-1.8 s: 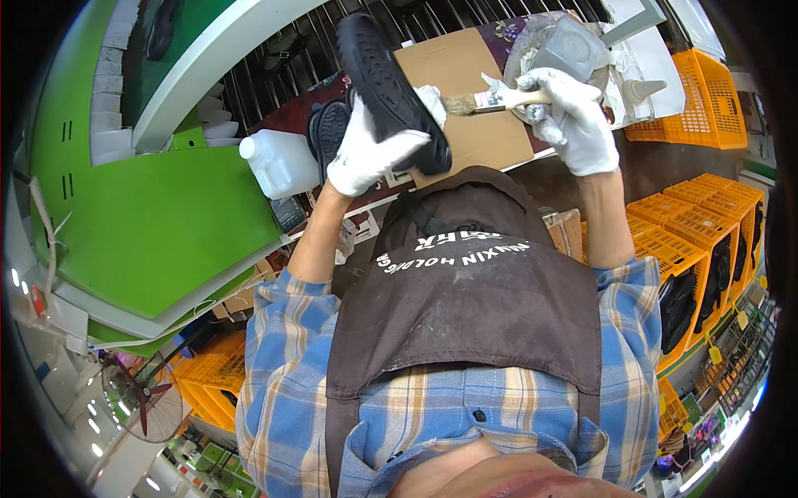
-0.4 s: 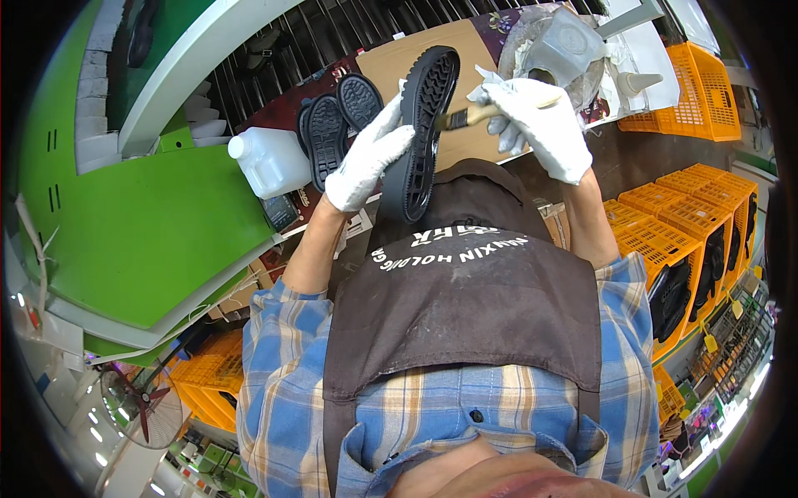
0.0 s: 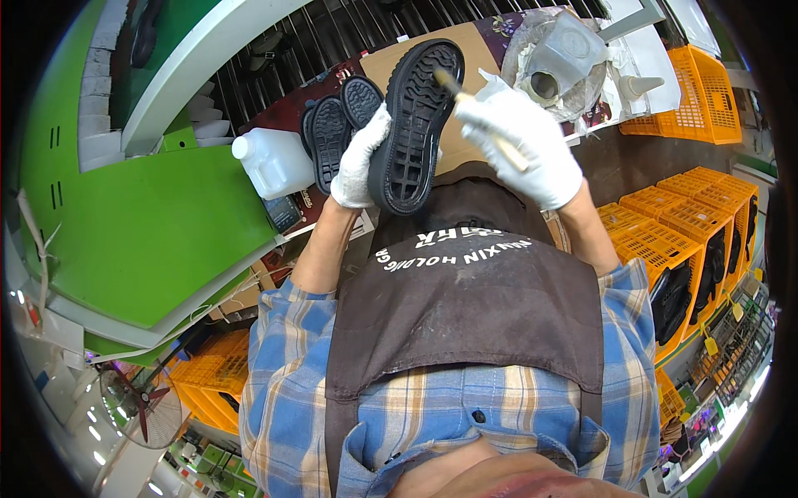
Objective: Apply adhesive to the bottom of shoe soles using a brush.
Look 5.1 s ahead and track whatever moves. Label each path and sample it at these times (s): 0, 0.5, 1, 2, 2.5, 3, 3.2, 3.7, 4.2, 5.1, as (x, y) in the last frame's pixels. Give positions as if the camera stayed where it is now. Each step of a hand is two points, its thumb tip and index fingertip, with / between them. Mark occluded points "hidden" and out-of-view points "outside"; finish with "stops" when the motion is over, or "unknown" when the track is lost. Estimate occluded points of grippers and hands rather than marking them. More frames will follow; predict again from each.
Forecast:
black shoe sole: (415, 127) (411, 129) (409, 120) (399, 121) (405, 130) (409, 150) (413, 156) (437, 164) (432, 169) (415, 138)
wooden-handled brush: (480, 117) (489, 86) (473, 121) (487, 121) (543, 71) (492, 71) (496, 69) (479, 58) (471, 65) (502, 71)
small white rag: (491, 83) (491, 83) (491, 83) (491, 83) (491, 83) (481, 93) (478, 87) (459, 93) (460, 99) (469, 93)
left hand: (382, 117)/(412, 101) (371, 113)/(425, 122) (387, 132)/(398, 90) (351, 128)/(410, 122) (360, 134)/(419, 131) (369, 143)/(418, 146) (364, 141)/(421, 152) (398, 149)/(434, 150) (395, 151)/(425, 147) (377, 117)/(426, 121)
right hand: (475, 135)/(464, 115) (484, 99)/(476, 81) (471, 137)/(460, 118) (515, 125)/(496, 112) (549, 80)/(535, 58) (494, 95)/(485, 86) (487, 89)/(483, 84) (477, 84)/(461, 66) (475, 90)/(454, 82) (490, 86)/(481, 65)

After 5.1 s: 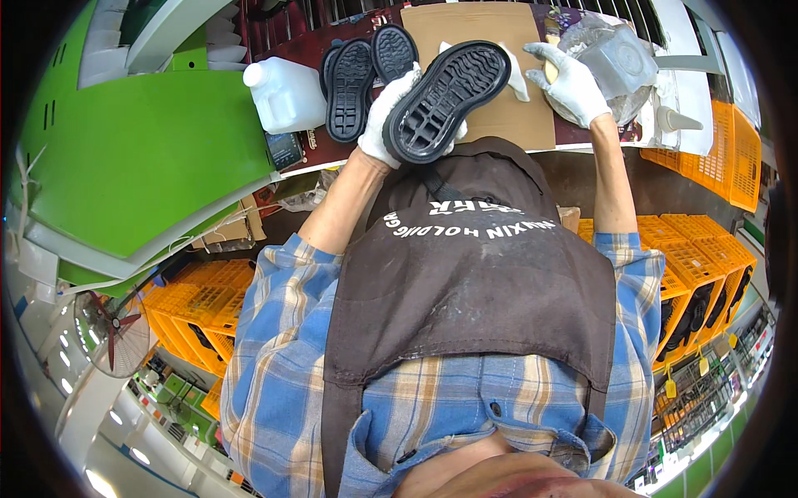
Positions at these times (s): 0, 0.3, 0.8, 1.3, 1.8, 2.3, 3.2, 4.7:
black shoe sole: (445, 101) (443, 85) (473, 68) hidden hidden hidden hidden hidden
wooden-handled brush: (551, 60) (564, 55) (591, 90) (614, 123) (593, 90) (511, 55) (446, 96) hidden
left hand: (409, 69)/(462, 87) (411, 61)/(462, 72) (426, 60)/(487, 67) unknown
right hand: (535, 71)/(530, 47) (547, 60)/(548, 43) (581, 94)/(584, 75) (605, 126)/(613, 108) (618, 97)/(599, 74) (527, 63)/(516, 49) (467, 100)/(464, 79) unknown

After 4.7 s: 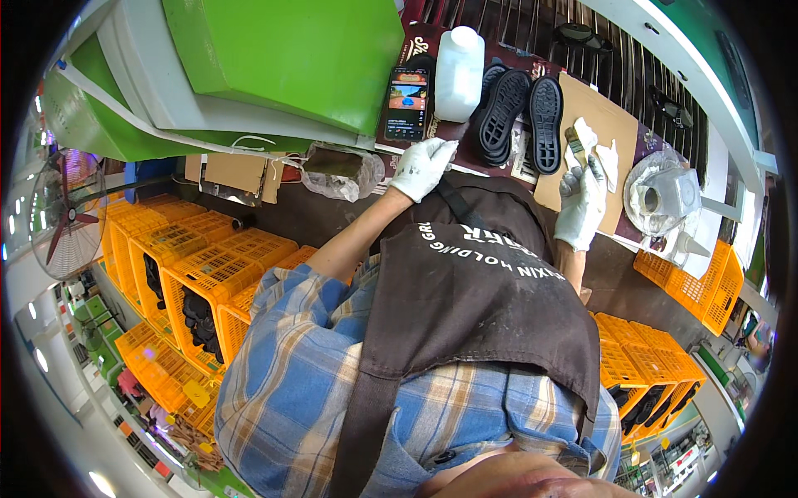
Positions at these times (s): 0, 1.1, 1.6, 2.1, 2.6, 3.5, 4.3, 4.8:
left hand: (453, 147)/(450, 155) (445, 139)/(425, 118) (446, 138)/(423, 114) (448, 140)/(428, 127) (463, 152)/(439, 162) (462, 151)/(451, 157) stops

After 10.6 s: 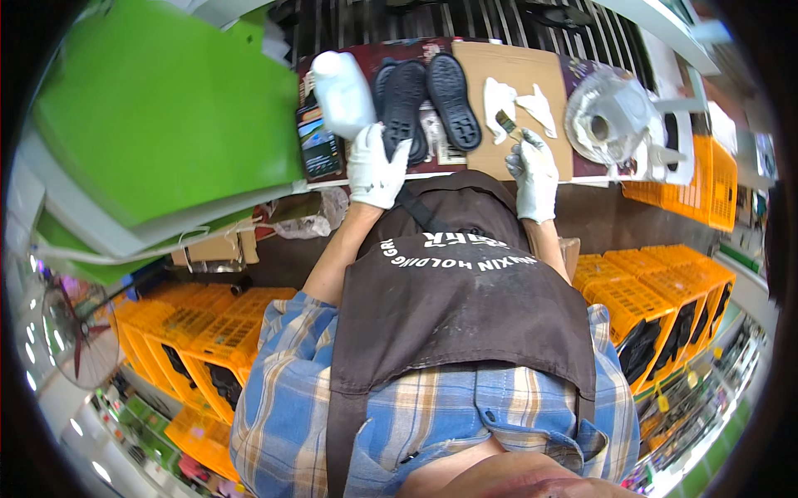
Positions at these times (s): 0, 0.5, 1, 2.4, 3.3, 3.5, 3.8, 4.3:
black shoe sole: (453, 101) (448, 103) (446, 103) (542, 115) (572, 142) (571, 151) (560, 142) (547, 123)
wooden-handled brush: (519, 137) (564, 146) (616, 152) (605, 158) (613, 146) (607, 139) (583, 146) (554, 165)
left hand: (405, 144)/(384, 128) (452, 130)/(422, 111) (447, 116)/(437, 111) (504, 99)/(545, 116) (540, 111)/(574, 136) (539, 118)/(573, 142) (525, 104)/(563, 128) (503, 79)/(557, 108)
right hand: (526, 146)/(523, 133) (565, 153)/(563, 143) (613, 148)/(613, 142) (601, 159)/(606, 154) (629, 170)/(624, 152) (621, 161)/(616, 143) (599, 165)/(592, 147) (578, 181)/(566, 165)

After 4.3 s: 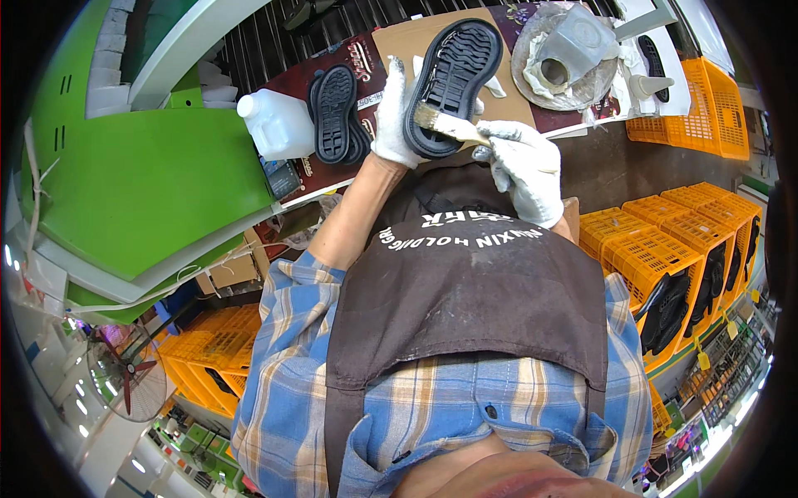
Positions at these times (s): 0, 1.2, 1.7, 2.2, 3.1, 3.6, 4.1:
black shoe sole: (451, 87) (469, 164) (450, 76) (394, 66) (445, 82) (464, 108) (428, 104)
wooden-handled brush: (464, 131) (489, 152) (530, 94) (504, 72) (433, 104) (458, 55) (501, 80)
left hand: (387, 61)/(462, 66) (464, 99)/(474, 114) (417, 67)/(456, 68) (455, 89)/(456, 64) (485, 126)/(490, 95) (469, 165)/(493, 112) (403, 64)/(447, 74)
right hand: (496, 140)/(483, 125) (522, 144)/(509, 137) (574, 96)/(552, 80) (502, 89)/(509, 63) (434, 124)/(424, 96) (491, 74)/(474, 59) (520, 102)/(495, 93)

